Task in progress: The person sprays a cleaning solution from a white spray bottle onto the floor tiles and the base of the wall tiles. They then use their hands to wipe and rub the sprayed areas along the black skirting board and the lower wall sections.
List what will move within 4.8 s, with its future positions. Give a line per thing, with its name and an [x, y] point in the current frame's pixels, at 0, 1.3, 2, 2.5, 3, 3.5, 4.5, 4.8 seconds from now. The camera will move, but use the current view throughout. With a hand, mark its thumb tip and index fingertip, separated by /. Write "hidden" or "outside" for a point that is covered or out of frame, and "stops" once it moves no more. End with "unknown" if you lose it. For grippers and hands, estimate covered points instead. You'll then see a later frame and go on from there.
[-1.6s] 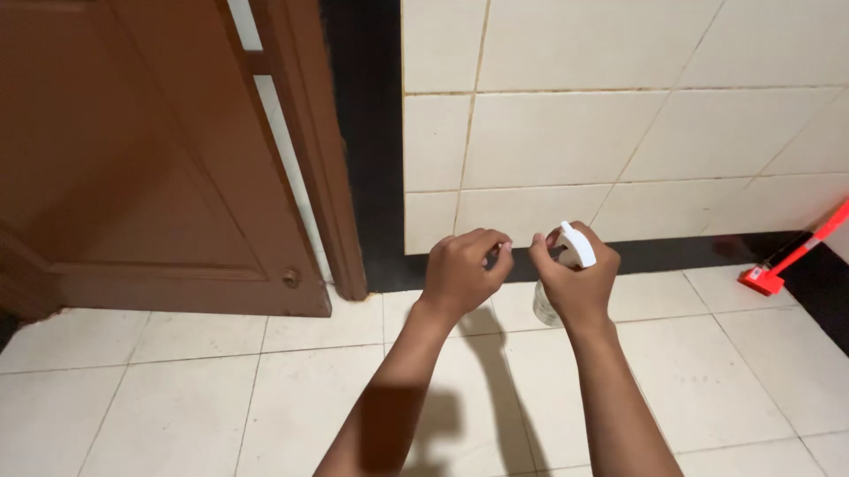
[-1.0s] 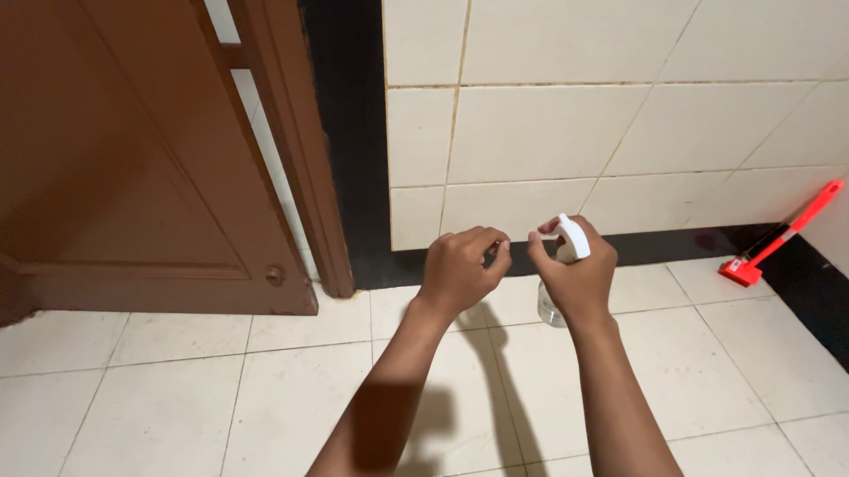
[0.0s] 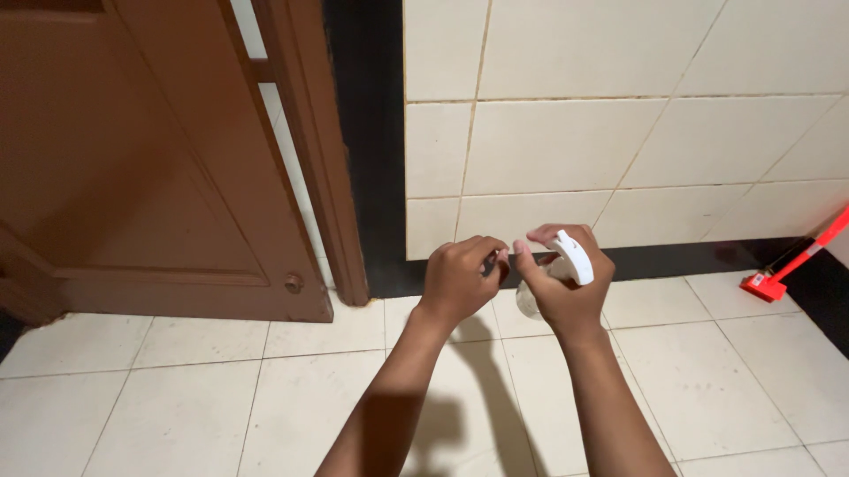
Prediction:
clear spray bottle with white trigger head: [553, 273] [632, 285] [642, 289] [655, 281] [644, 284] [652, 291] [601, 376] [579, 384]
left hand: [503, 256]/[501, 254] [544, 255]/[542, 256] [540, 265]/[544, 245] [541, 267]/[544, 250] [540, 267]/[543, 251] [538, 269]/[542, 255] [527, 327]/[530, 313] [520, 369]/[528, 346]
right hand: [518, 244]/[536, 237] [619, 234]/[631, 243] [627, 241]/[641, 250] [631, 242]/[645, 245] [621, 244]/[633, 251] [627, 249]/[640, 267] [580, 350]/[590, 356] [560, 362]/[570, 368]

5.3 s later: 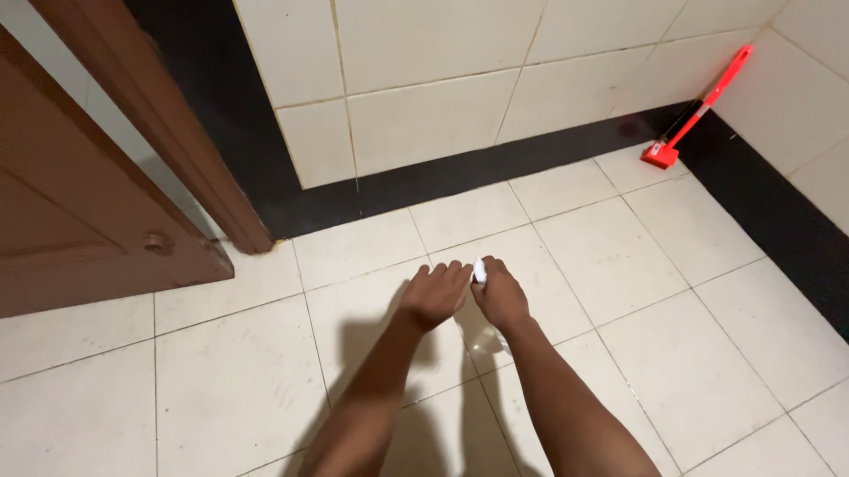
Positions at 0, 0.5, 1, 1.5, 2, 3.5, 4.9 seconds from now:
clear spray bottle with white trigger head: [484, 307] [463, 303] [446, 284] [479, 279] [483, 281] [467, 283] [445, 282]
left hand: [460, 291]/[467, 264] [434, 281]/[446, 273] [405, 253]/[419, 248] [373, 248]/[374, 232] [374, 253]/[375, 237] [371, 254]/[371, 241] [396, 258]/[409, 248]
right hand: [475, 284]/[482, 267] [454, 294]/[452, 264] [434, 281]/[440, 243] [455, 278]/[441, 248] [457, 280]/[445, 258] [464, 277]/[470, 240] [429, 294]/[429, 236]

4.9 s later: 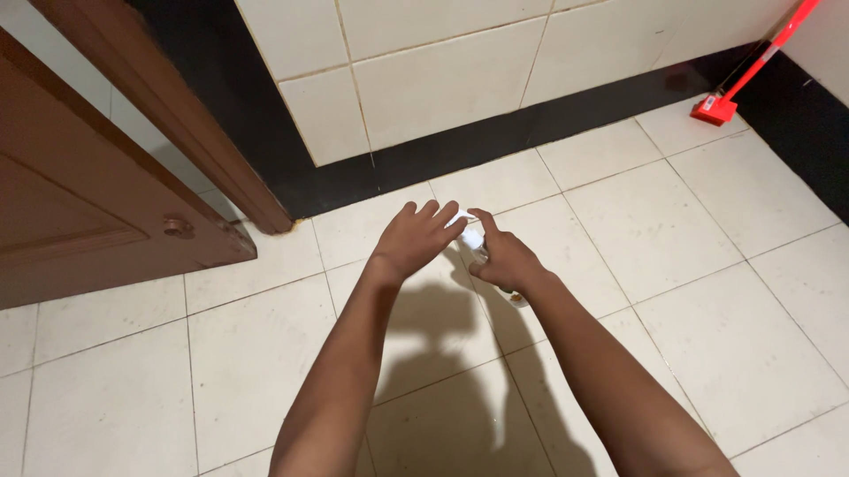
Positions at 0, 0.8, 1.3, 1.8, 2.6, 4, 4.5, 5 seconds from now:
clear spray bottle with white trigger head: [492, 258] [508, 261] [505, 255] [507, 257] [505, 258] [510, 250] [516, 253] [532, 254]
left hand: [438, 235]/[453, 223] [429, 241]/[440, 209] [425, 240]/[435, 210] [426, 240]/[438, 209] [426, 240]/[437, 209] [460, 244]/[467, 216] [461, 246]/[468, 215] [433, 243]/[441, 217]
right hand: [475, 272]/[473, 210] [494, 271]/[494, 245] [505, 264]/[500, 222] [509, 265]/[505, 237] [509, 267]/[500, 230] [493, 256]/[480, 208] [495, 256]/[490, 214] [498, 255]/[501, 228]

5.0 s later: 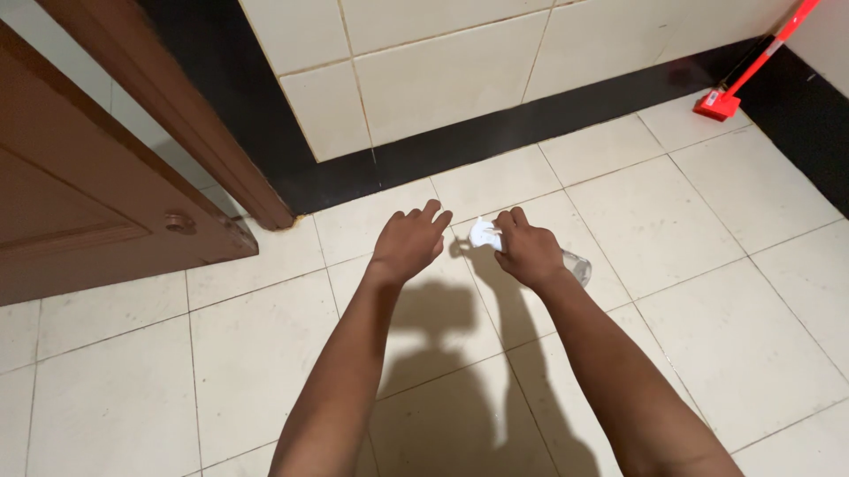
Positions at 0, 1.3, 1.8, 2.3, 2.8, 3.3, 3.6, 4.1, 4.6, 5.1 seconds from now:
clear spray bottle with white trigger head: [533, 253] [529, 248] [544, 259] [547, 258] [544, 257] [531, 249] [526, 240] [554, 229] [558, 221] [492, 197]
left hand: [434, 240]/[443, 215] [432, 238]/[439, 224] [430, 237]/[437, 224] [428, 236]/[434, 224] [429, 236]/[435, 225] [431, 235]/[437, 222] [433, 236]/[438, 222] [430, 234]/[437, 221] [418, 223]/[422, 203] [342, 178]/[332, 155]
right hand: [499, 254]/[502, 226] [506, 244]/[505, 216] [502, 250]/[511, 227] [503, 245]/[515, 228] [503, 248]/[511, 228] [501, 238]/[512, 219] [500, 230]/[512, 218] [527, 204]/[540, 206] [534, 186]/[548, 188] [458, 160]/[476, 166]

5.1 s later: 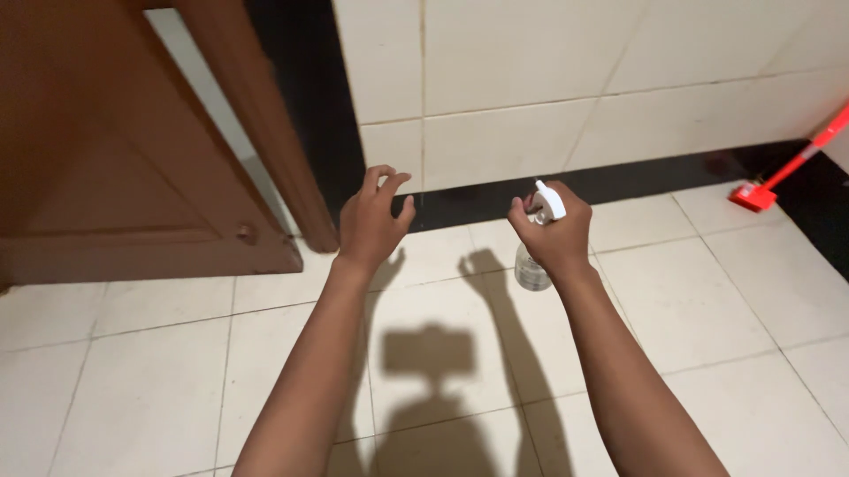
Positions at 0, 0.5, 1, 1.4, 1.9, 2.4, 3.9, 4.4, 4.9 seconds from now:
clear spray bottle with white trigger head: [540, 237] [462, 216] [453, 219] [451, 225] [442, 227] [446, 235] [464, 245] [469, 267] [457, 270]
left hand: [410, 200]/[407, 180] [348, 184]/[340, 161] [336, 174]/[324, 149] [339, 177]/[328, 152] [335, 181]/[325, 157] [337, 188]/[327, 166] [356, 209]/[352, 193] [353, 236]/[348, 221] [367, 244]/[363, 228]
right hand: [515, 201]/[529, 208] [433, 180]/[453, 188] [420, 187]/[438, 193] [416, 197]/[433, 202] [404, 202]/[423, 199] [414, 208]/[428, 208] [431, 226]/[448, 225] [439, 245]/[456, 252] [427, 252]/[443, 254]

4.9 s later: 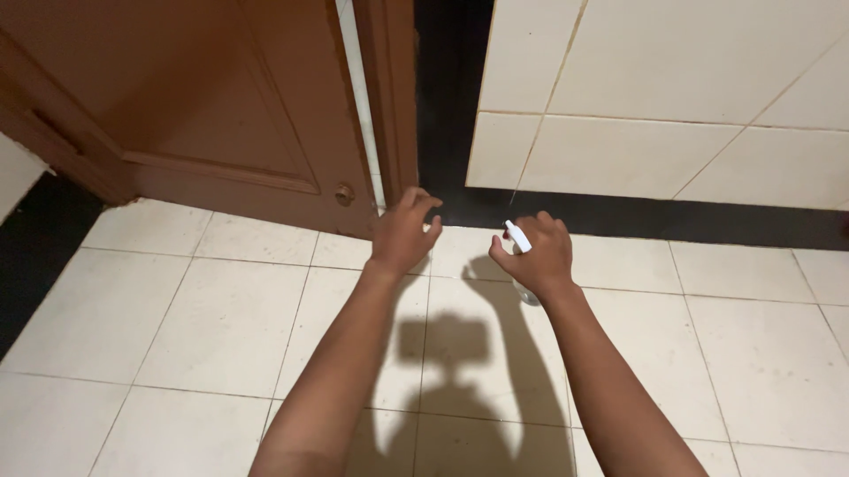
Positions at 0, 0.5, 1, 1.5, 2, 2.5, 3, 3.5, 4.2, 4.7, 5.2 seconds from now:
clear spray bottle with white trigger head: [524, 262] [524, 258] [499, 253] [395, 274] [392, 276] [419, 263] [440, 266] [460, 273] [482, 277] [501, 279] [517, 287]
left hand: [439, 221]/[437, 206] [528, 278]/[517, 207] [501, 251]/[501, 221] [434, 259]/[431, 240] [436, 257]/[429, 247] [469, 251]/[459, 241] [484, 255]/[481, 241] [510, 266]/[501, 260] [534, 278]/[528, 267] [548, 279]/[545, 263] [564, 285]/[558, 272]
right hand: [497, 239]/[513, 244] [525, 208]/[522, 215] [503, 242]/[512, 217] [525, 304]/[528, 284] [512, 303]/[515, 283] [514, 306]/[518, 286] [532, 311]/[536, 293] [549, 302]/[558, 306] [576, 310]/[583, 317] [583, 323]/[589, 327] [589, 335]/[590, 341]

